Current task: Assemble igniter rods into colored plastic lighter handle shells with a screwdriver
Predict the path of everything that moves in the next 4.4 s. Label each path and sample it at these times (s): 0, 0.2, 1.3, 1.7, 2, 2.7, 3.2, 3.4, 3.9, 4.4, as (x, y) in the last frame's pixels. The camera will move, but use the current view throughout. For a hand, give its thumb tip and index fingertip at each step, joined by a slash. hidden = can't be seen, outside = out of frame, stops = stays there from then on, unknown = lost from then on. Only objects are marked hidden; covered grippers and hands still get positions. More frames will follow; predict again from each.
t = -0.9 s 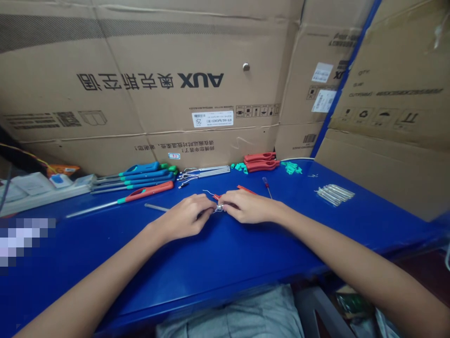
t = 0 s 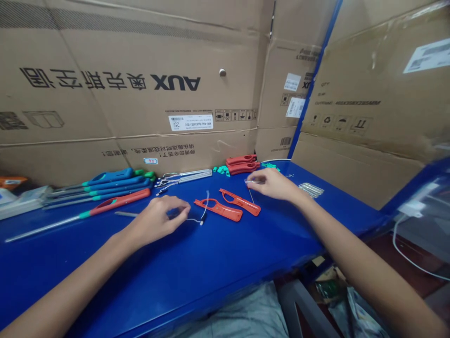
metal igniter rod with white wires: (132, 215) (138, 213) (170, 211) (175, 209) (177, 207) (178, 207) (179, 207) stops
clear lighter fuel tank: (250, 182) (286, 195) hidden hidden hidden hidden hidden hidden hidden hidden
left hand: (188, 210)/(189, 213) (196, 216)/(197, 216) (171, 214)/(166, 213) (177, 213)/(175, 210) (180, 210)/(178, 212) (180, 210)/(179, 209) (180, 210)/(180, 208) (182, 210)/(181, 209) (183, 210)/(181, 203) (184, 211)/(183, 209)
right hand: (248, 184)/(247, 185) (281, 198)/(280, 195) (194, 204)/(196, 208) (195, 203)/(200, 207) (197, 194)/(197, 196) (199, 201)/(207, 196) (201, 207)/(209, 202) (204, 207)/(208, 201) (209, 211)/(204, 197) (212, 211)/(207, 198)

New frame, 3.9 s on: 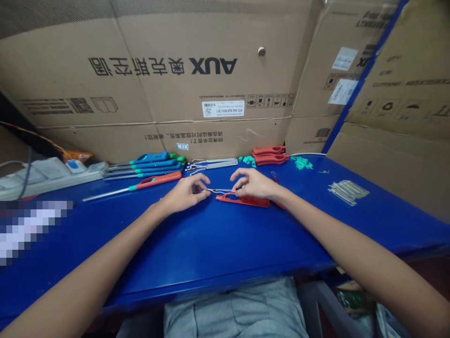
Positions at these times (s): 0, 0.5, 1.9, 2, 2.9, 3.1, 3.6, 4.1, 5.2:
left hand: (212, 193)/(210, 187) (213, 194)/(211, 192) (213, 201)/(212, 200) (212, 200)/(213, 200) (212, 196)/(214, 194) (211, 197)/(214, 196) (213, 199)/(213, 197) (209, 199)/(216, 196) (213, 193)/(215, 189)
right hand: (236, 197)/(232, 183) (239, 197)/(234, 185) (242, 194)/(236, 194) (241, 194)/(235, 194) (239, 191)/(231, 192) (240, 190)/(232, 192) (237, 191)/(227, 194) (231, 193)/(223, 196) (228, 186)/(226, 185)

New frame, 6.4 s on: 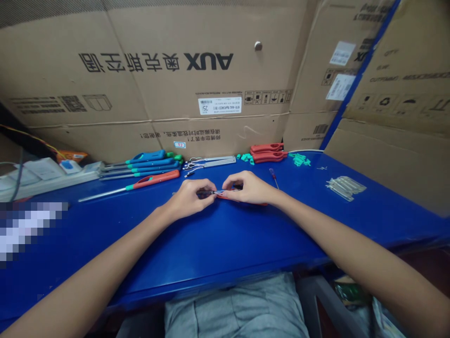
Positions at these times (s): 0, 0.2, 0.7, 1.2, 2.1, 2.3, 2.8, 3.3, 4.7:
metal igniter rod with white wires: (213, 192) (213, 193) (213, 193) (214, 194) (209, 193) (211, 192) (213, 193) (209, 188) (215, 165)
left hand: (213, 196)/(215, 195) (213, 196)/(214, 196) (219, 194)/(217, 193) (220, 195)/(219, 194) (214, 194)/(218, 193) (213, 194)/(218, 194) (214, 196)/(219, 195) (208, 188)/(213, 189) unknown
right hand: (222, 196)/(222, 195) (221, 197)/(221, 196) (220, 194)/(218, 196) (224, 195)/(226, 204) (230, 201)/(217, 190) (231, 198)/(219, 186) (232, 199)/(221, 190) (234, 197)/(226, 190) (219, 170)/(219, 165)

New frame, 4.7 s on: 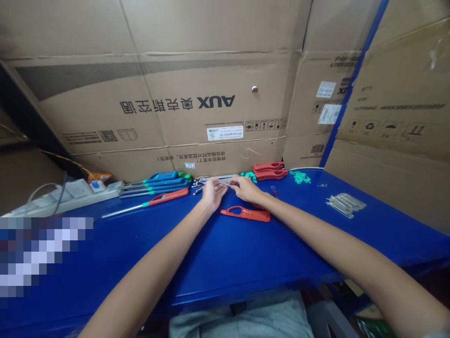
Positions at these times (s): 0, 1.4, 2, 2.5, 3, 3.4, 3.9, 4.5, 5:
red handle shell half: (246, 214) (246, 214) (249, 216) (241, 216) (233, 214) stops
red handle shell half: (268, 208) (268, 208) (260, 204) (237, 202) (230, 206) (227, 211) stops
red long-neck lighter with green collar: (150, 203) (151, 205) (157, 213) stops
right hand: (225, 188)/(225, 184) (266, 189)/(271, 188) (249, 201)/(253, 199) (236, 201)/(234, 202) (229, 213)/(229, 209) (229, 220)/(225, 210) (229, 223)/(227, 216) (237, 219)/(234, 217) (237, 219)/(233, 215)

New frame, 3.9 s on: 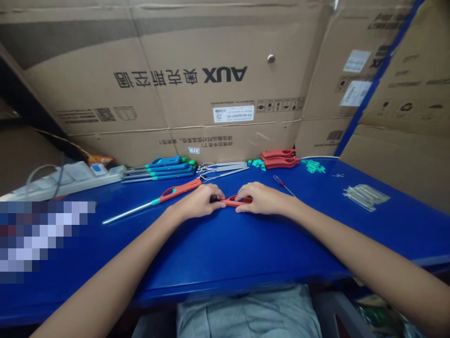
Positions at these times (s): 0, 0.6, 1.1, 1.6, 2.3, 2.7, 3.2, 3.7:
red handle shell half: (238, 204) (241, 203) (240, 204) (241, 191) (266, 162) (279, 160) (283, 169) (285, 168)
red handle shell half: (238, 200) (241, 200) (240, 200) (241, 189) (266, 159) (281, 158) (284, 167) (286, 166)
left hand: (226, 204)/(227, 203) (228, 208)/(228, 205) (228, 208)/(228, 205) (228, 190)/(227, 194) (249, 184)/(244, 171) (273, 173)/(270, 170) unknown
right hand: (239, 210)/(235, 204) (247, 207)/(243, 204) (247, 207)/(242, 203) (243, 196)/(239, 192) (272, 160)/(270, 153) (286, 155)/(285, 154) (293, 168)/(295, 169) (293, 169)/(296, 169)

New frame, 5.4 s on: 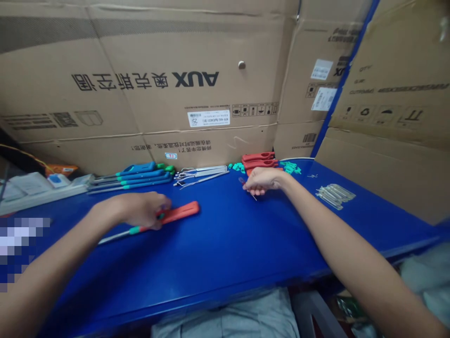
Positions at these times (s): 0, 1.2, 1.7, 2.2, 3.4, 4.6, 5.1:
small screwdriver with red translucent handle: (247, 188) (223, 177) (228, 174) (223, 177) (218, 179) (227, 177) (231, 176)
red long-neck lighter with green collar: (146, 225) (196, 210) (194, 210) (192, 213) (186, 208) (189, 212) (188, 213)
left hand: (160, 225)/(164, 215) (207, 211)/(208, 208) (213, 210)/(212, 205) (208, 212)/(209, 206) (230, 207)/(223, 202) (231, 199)/(230, 198) (232, 200)/(231, 202)
right hand: (237, 185)/(243, 188) (217, 188)/(223, 186) (224, 181)/(229, 182) (220, 187)/(227, 188) (221, 192)/(221, 179) (225, 191)/(226, 182) (223, 188)/(224, 183)

